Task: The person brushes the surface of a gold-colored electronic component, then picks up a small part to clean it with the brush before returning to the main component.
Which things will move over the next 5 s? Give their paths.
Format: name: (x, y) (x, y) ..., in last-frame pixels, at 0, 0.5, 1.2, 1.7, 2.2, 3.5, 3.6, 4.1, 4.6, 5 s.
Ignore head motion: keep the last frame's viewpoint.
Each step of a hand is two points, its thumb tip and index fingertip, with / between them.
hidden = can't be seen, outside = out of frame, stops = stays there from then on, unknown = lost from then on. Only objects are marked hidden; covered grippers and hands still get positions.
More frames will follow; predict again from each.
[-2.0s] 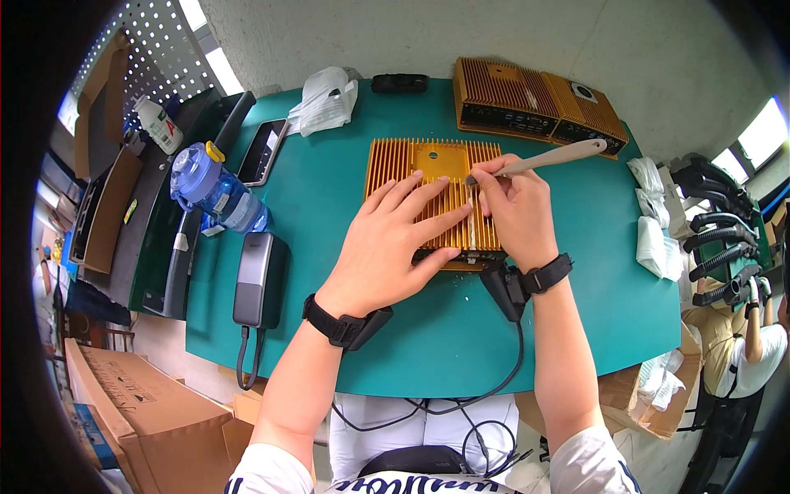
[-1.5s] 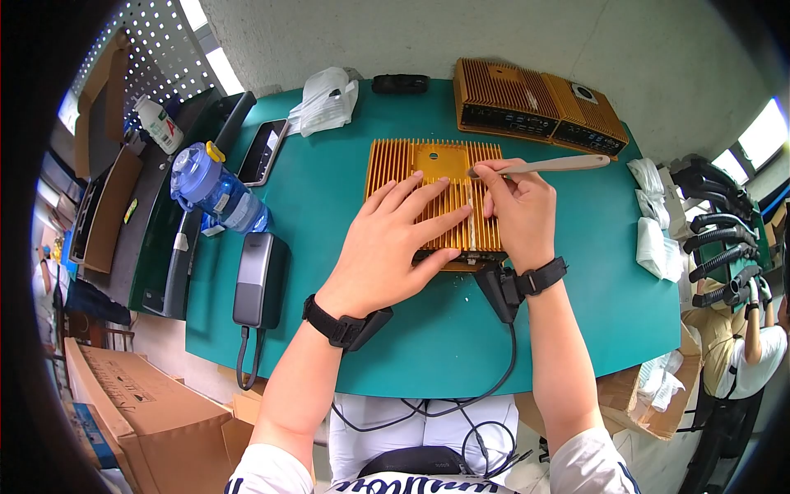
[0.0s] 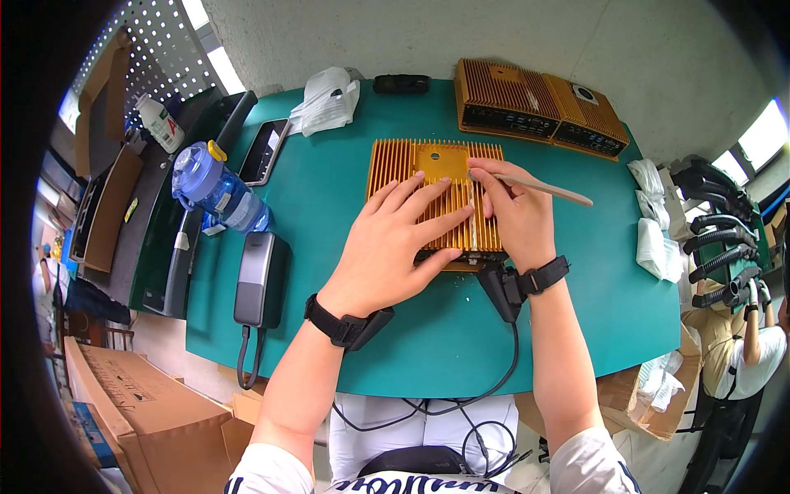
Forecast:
gray toothbrush-style brush: (533, 185) (533, 174) (528, 200) (532, 198) (532, 205) (532, 199) (532, 199) (538, 174) (535, 172) (538, 178)
right hand: (482, 177)/(474, 168) (480, 175)/(473, 172) (486, 173)/(481, 158) (485, 177)/(479, 168) (485, 187)/(476, 178) (488, 182)/(497, 171) (487, 182)/(496, 171) (507, 163)/(505, 160) (513, 168)/(520, 165) (514, 173)/(529, 179)

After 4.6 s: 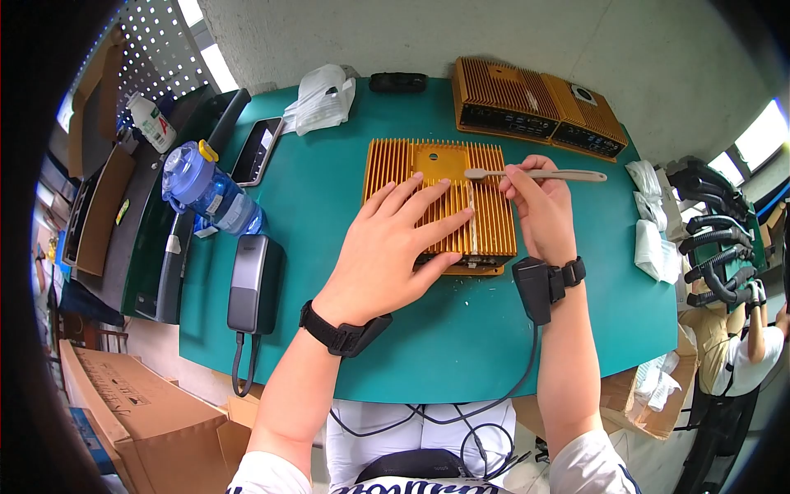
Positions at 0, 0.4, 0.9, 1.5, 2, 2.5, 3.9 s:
right hand: (514, 170)/(521, 166) (515, 175)/(531, 181) (517, 184)/(532, 189) (516, 171)/(528, 175) stops

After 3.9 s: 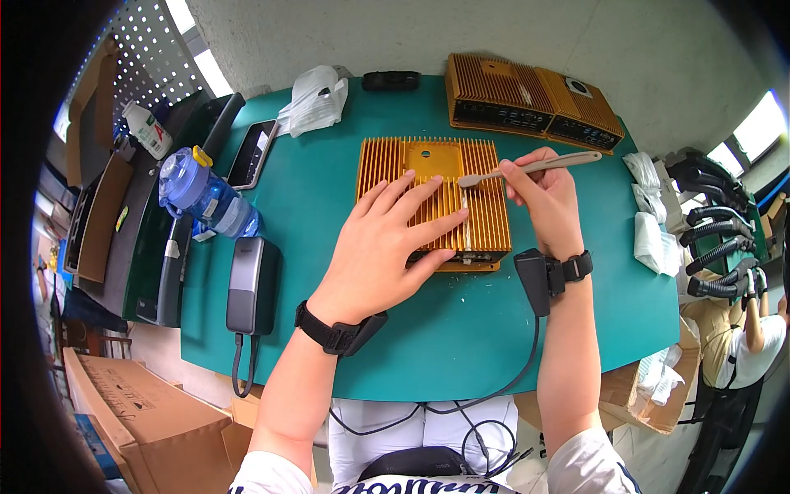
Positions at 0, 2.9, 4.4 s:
gray toothbrush-style brush: (531, 168) (531, 162) (543, 157)

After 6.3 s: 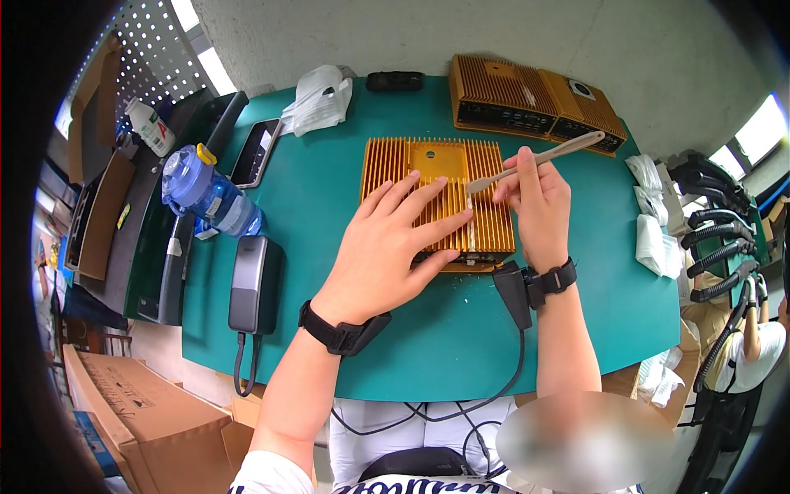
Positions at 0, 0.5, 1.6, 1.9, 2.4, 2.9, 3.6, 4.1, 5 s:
gray toothbrush-style brush: (536, 161) (532, 166) (513, 191) (509, 198) (508, 199) (512, 204) (515, 194) (526, 192) (514, 180)
right hand: (528, 149)/(507, 166) (524, 152)/(503, 169) (519, 176)/(498, 192) (515, 180)/(494, 199) (518, 189)/(495, 204) (525, 195)/(504, 208) (514, 195)/(497, 203) (517, 198)/(500, 207) (496, 195)/(486, 206)

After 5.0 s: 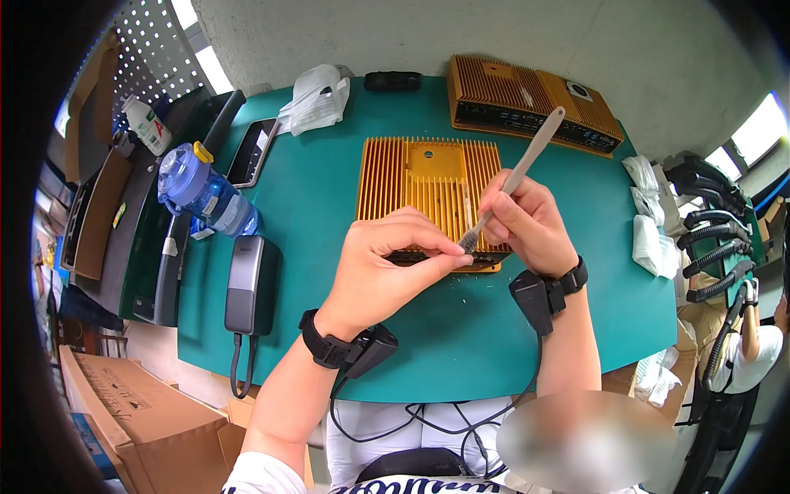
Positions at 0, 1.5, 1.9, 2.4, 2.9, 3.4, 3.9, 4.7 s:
gray toothbrush-style brush: (513, 180) (518, 201) (511, 207) (513, 208) (515, 186) (506, 179) (505, 181) (516, 179)
left hand: (455, 264)/(454, 255) (410, 212)/(412, 189) (416, 216)/(417, 194) (411, 207)/(418, 200) (433, 222)/(434, 219) (453, 252)/(451, 248) (456, 264)/(455, 259) (438, 245)/(449, 231)
right hand: (495, 195)/(485, 206) (488, 195)/(489, 198) (479, 205)/(483, 203) (476, 205)/(482, 208) (494, 187)/(481, 198) (489, 188)/(477, 206) (491, 190)/(479, 211) (498, 189)/(486, 202)

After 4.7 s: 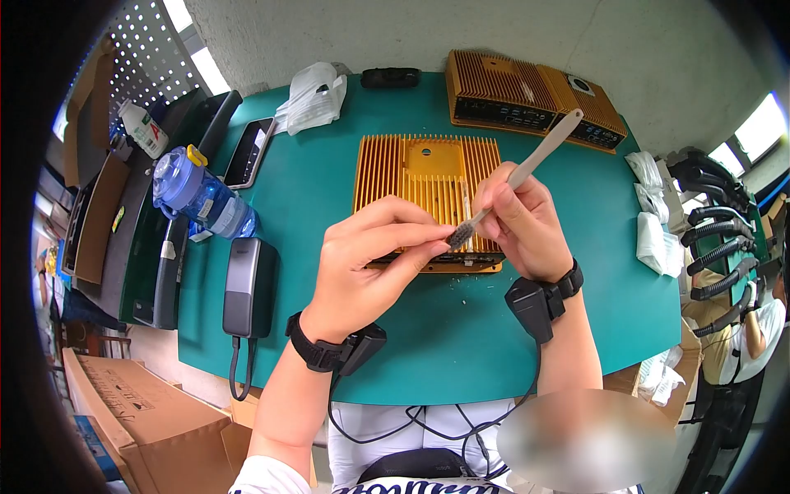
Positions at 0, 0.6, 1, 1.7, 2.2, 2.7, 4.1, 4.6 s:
gray toothbrush-style brush: (516, 178) (525, 182) (528, 190) (517, 185) (528, 182) (517, 183) stops
left hand: (434, 247)/(445, 233) (432, 244)/(434, 240) (420, 231)/(425, 228) (436, 247)/(438, 249) (432, 237)/(439, 231) (431, 233)/(433, 234) (435, 243)/(442, 204) (436, 246)/(445, 220)
right hand: (497, 188)/(484, 201) (486, 205)/(482, 213) (488, 209)/(477, 220) (495, 198)/(475, 215) (487, 203)/(474, 215) (481, 202)/(467, 218) (485, 192)/(465, 205) (481, 201)/(463, 214)

